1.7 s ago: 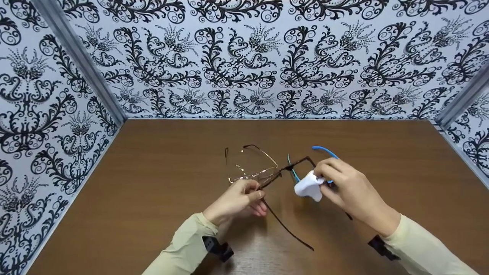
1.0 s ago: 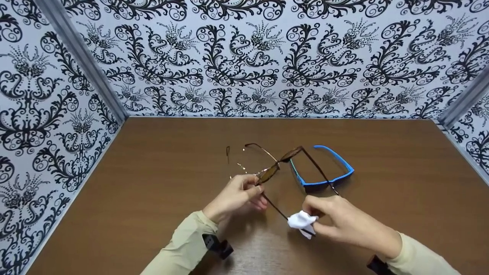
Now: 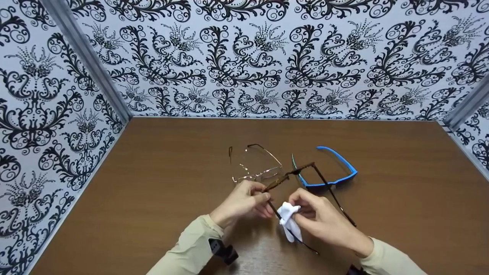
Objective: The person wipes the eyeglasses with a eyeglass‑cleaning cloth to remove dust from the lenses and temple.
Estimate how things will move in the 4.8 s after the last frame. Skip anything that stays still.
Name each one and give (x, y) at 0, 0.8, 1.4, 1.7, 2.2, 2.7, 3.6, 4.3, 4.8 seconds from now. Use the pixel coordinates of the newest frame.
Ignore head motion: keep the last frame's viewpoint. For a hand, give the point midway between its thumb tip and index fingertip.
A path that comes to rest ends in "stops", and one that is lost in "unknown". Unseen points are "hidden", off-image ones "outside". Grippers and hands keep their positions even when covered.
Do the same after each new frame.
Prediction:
brown sunglasses with amber lenses: (287, 175) (295, 179) (289, 171) (286, 167) (280, 163) (283, 165) (291, 172) (298, 176) (297, 175)
white cleaning cloth: (290, 220) (285, 209) (290, 219) (298, 229) (305, 234) (298, 231) (281, 211) (282, 205) (281, 207)
left hand: (274, 201) (279, 203) (273, 196) (270, 193) (264, 190) (267, 191) (275, 196) (279, 195) (279, 198)
right hand: (292, 214) (289, 204) (296, 218) (302, 229) (308, 232) (302, 226) (285, 207) stops

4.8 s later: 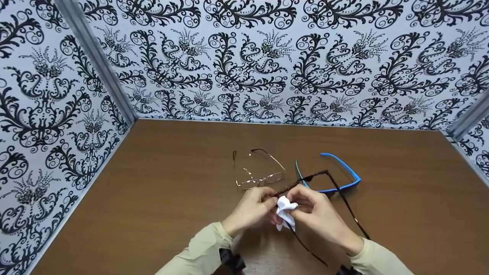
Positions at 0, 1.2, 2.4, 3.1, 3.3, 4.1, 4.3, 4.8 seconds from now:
brown sunglasses with amber lenses: (301, 180) (289, 172) (293, 174) (300, 178) (304, 180) (301, 178) (299, 176) (291, 170)
white cleaning cloth: (285, 212) (303, 238) (293, 216) (280, 226) (280, 224) (281, 227) (285, 234) (297, 246)
left hand: (282, 203) (273, 197) (276, 201) (282, 206) (285, 207) (282, 204) (280, 202) (273, 197)
right hand: (289, 209) (304, 234) (299, 215) (288, 223) (286, 219) (290, 228) (295, 234) (307, 241)

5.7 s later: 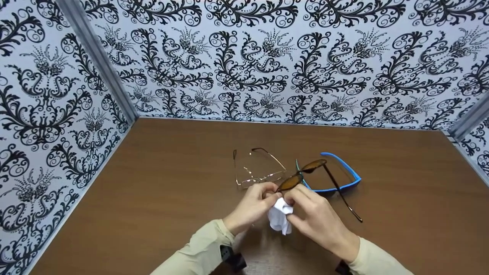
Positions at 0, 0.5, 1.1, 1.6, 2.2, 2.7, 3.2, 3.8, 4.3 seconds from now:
brown sunglasses with amber lenses: (301, 172) (298, 175) (285, 166) (263, 155) (218, 138) (187, 137) (171, 134) (185, 156) (197, 192)
white cleaning cloth: (280, 215) (284, 229) (300, 242) (309, 224) (327, 202) stops
left hand: (284, 200) (281, 200) (269, 193) (251, 184) (207, 167) (179, 165) (161, 161) (158, 160) (173, 189)
right hand: (289, 210) (294, 224) (308, 236) (321, 220) (339, 198) stops

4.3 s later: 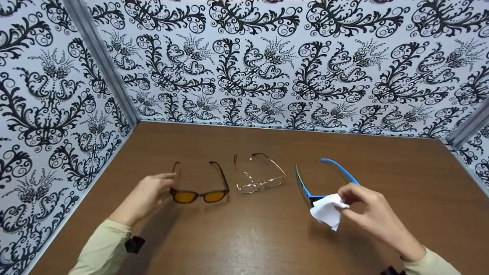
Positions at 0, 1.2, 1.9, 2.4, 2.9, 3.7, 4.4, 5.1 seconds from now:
gold wire-frame eyeglasses: (261, 184) (261, 184) (261, 184) (263, 181) (266, 177) (290, 176) (307, 182) (309, 177)
white cleaning cloth: (328, 210) (330, 209) (328, 210) (327, 210) (326, 213) (321, 208) (313, 193) (306, 193)
left hand: (174, 192) (213, 194) (238, 192) (239, 193) (244, 193) (264, 200) (289, 208) (293, 206)
right hand: (340, 206) (341, 205) (339, 206) (338, 207) (336, 208) (328, 202) (314, 187) (307, 201)

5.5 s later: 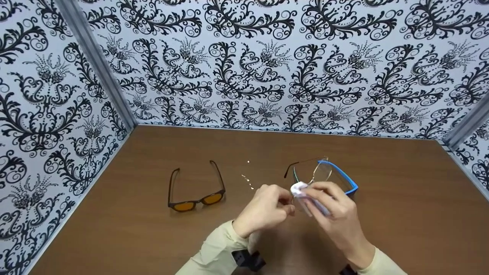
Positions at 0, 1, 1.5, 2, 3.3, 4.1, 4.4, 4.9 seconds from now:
gold wire-frame eyeglasses: (312, 180) (308, 177) (307, 174) (307, 181) (310, 195) (313, 194) (316, 196) (309, 191)
white cleaning cloth: (301, 193) (300, 201) (296, 198) (322, 189) (333, 183) (333, 185) (338, 177) (316, 189)
left hand: (293, 211) (296, 207) (296, 204) (292, 210) (290, 223) (293, 225) (296, 227) (294, 222)
right hand: (304, 199) (306, 202) (302, 201) (326, 191) (335, 184) (336, 188) (339, 180) (321, 194)

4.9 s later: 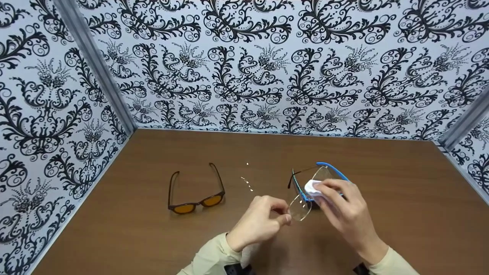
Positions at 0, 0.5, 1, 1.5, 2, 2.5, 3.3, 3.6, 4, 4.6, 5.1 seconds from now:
gold wire-frame eyeglasses: (307, 192) (308, 193) (308, 194) (309, 195) (309, 195) (294, 165) (310, 169) (307, 171) (305, 178) (300, 180) (305, 184)
white cleaning cloth: (314, 189) (316, 180) (324, 179) (322, 179) (322, 182) (318, 191) (304, 184) (297, 185) (291, 188) (285, 190) (287, 190)
left hand: (293, 222) (293, 223) (292, 225) (292, 226) (290, 225) (281, 197) (290, 201) (298, 207) (296, 213) (291, 212) (290, 215)
right hand: (319, 194) (321, 184) (327, 183) (326, 182) (327, 186) (327, 191) (306, 189) (302, 190) (298, 191) (289, 197) (291, 197)

